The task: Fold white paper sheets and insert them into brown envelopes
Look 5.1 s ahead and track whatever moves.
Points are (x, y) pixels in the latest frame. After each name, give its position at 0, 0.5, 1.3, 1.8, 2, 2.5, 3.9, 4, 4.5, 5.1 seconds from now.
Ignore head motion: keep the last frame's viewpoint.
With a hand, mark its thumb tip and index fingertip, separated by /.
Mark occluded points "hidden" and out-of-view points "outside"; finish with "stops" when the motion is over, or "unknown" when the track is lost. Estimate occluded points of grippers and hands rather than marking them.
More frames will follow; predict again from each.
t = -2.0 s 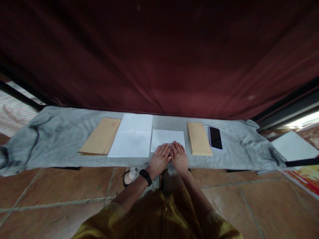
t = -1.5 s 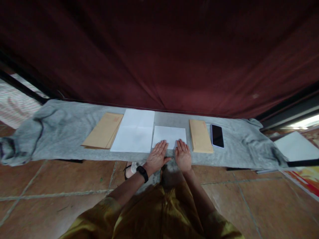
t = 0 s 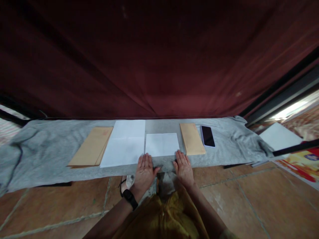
folded white paper sheet: (162, 145) (162, 145) (162, 145) (162, 145) (162, 145) (162, 145) (162, 145) (162, 145) (165, 132) (163, 143)
left hand: (158, 167)/(151, 155) (164, 149)/(160, 140) (160, 145)/(159, 137) (157, 145)/(155, 137) (153, 148)/(155, 138) (153, 152)/(156, 141) (154, 158)/(158, 156) (155, 157)/(158, 157) (150, 145)/(143, 136) (150, 148)/(149, 136)
right hand: (175, 163)/(176, 153) (175, 163)/(175, 153) (165, 145)/(164, 138) (174, 148)/(172, 140) (177, 151)/(173, 142) (176, 151)/(173, 143) (166, 158)/(164, 150) (165, 157)/(162, 149) unknown

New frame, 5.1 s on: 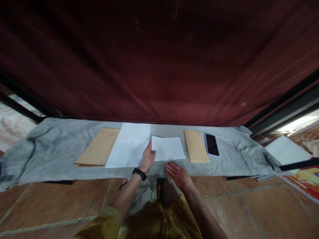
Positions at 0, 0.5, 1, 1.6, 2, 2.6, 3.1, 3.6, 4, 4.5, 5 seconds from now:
left hand: (154, 152)/(154, 141) (157, 153)/(158, 143) (170, 166)/(169, 157) (170, 166)/(170, 157) (167, 161)/(169, 155) (168, 148)/(168, 141) (164, 147)/(161, 139) (166, 151)/(167, 143) (169, 153)/(169, 145) (169, 148)/(169, 140) (166, 151)/(163, 143)
right hand: (175, 165)/(169, 165) (173, 158)/(168, 151) (168, 155)/(164, 149) (167, 147)/(164, 141) (170, 153)/(166, 147) (170, 152)/(168, 146) (173, 151)/(174, 144) (174, 151)/(175, 144) stops

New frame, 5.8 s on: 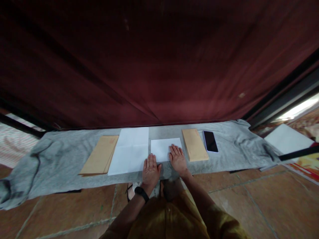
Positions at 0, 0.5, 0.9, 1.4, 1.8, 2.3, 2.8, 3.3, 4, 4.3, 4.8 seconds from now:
folded white paper sheet: (166, 149) (166, 149) (166, 149) (166, 149) (166, 149) (167, 149) (169, 147) (168, 143) (168, 154) (169, 161) (168, 155)
left hand: (159, 165)/(155, 157) (163, 160)/(163, 152) (161, 150)/(156, 143) (166, 147)/(167, 142) (167, 143)/(167, 140) (167, 143)/(165, 141) (165, 139)/(159, 139) (161, 140)/(155, 141) (154, 159)/(159, 159) (156, 166)/(161, 165) (158, 161)/(158, 161)
right hand: (170, 154)/(169, 147) (171, 155)/(170, 147) (171, 154)/(170, 147) (173, 158)/(171, 151) (172, 167)/(169, 159) (173, 167)/(170, 159) (181, 158)/(181, 152) (180, 148)/(178, 149) (178, 161)/(173, 157) (180, 169)/(176, 160) (179, 160)/(179, 158)

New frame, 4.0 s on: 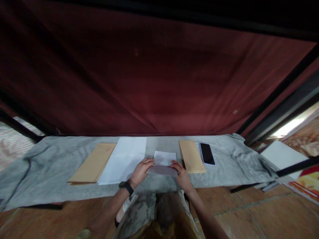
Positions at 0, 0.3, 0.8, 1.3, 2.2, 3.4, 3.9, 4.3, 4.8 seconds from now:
folded white paper sheet: (164, 164) (165, 172) (164, 165) stops
left hand: (150, 169)/(155, 169) (151, 177)/(157, 176) (153, 171)/(154, 172) (154, 167)/(153, 159) (155, 167)/(156, 162) (169, 189)/(167, 173) (162, 193)/(160, 175) (162, 187)/(161, 174) (167, 170)/(168, 161)
right hand: (174, 172)/(170, 167) (176, 181)/(172, 171) (175, 172)/(175, 170) (176, 168)/(178, 160) (176, 171)/(173, 163) (166, 171)/(164, 164) (170, 172)/(169, 163) (171, 172)/(172, 163) (171, 171)/(172, 163)

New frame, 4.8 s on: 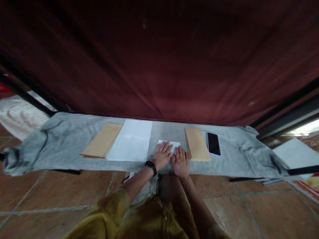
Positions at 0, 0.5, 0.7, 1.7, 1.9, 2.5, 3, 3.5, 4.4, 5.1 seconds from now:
left hand: (171, 154)/(172, 147) (166, 152)/(167, 145) (164, 153)/(165, 145) (160, 153)/(161, 145) (157, 154)/(160, 145) (160, 158)/(166, 154) (162, 150)/(164, 141) (167, 155)/(163, 145) (160, 153)/(162, 144) (164, 163)/(167, 158)
right hand: (174, 156)/(176, 148) (176, 156)/(176, 148) (175, 155)/(175, 147) (176, 154)/(176, 146) (177, 154)/(178, 146) (171, 158)/(170, 152) (174, 150)/(171, 146) (175, 154)/(175, 153) (172, 162)/(169, 154) (168, 166)/(166, 158)

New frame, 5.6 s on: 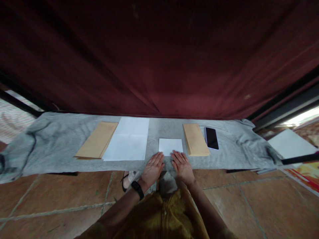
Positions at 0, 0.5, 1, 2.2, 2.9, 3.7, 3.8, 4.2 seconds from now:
left hand: (163, 165)/(165, 157) (164, 164)/(165, 157) (163, 154)/(163, 148) (168, 167)/(167, 154) stops
right hand: (173, 163)/(170, 154) (172, 164)/(170, 154) (170, 163)/(167, 155) (168, 161)/(166, 152) (176, 158)/(177, 149) (171, 163)/(171, 154) (172, 164)/(172, 154) (176, 163)/(176, 153)

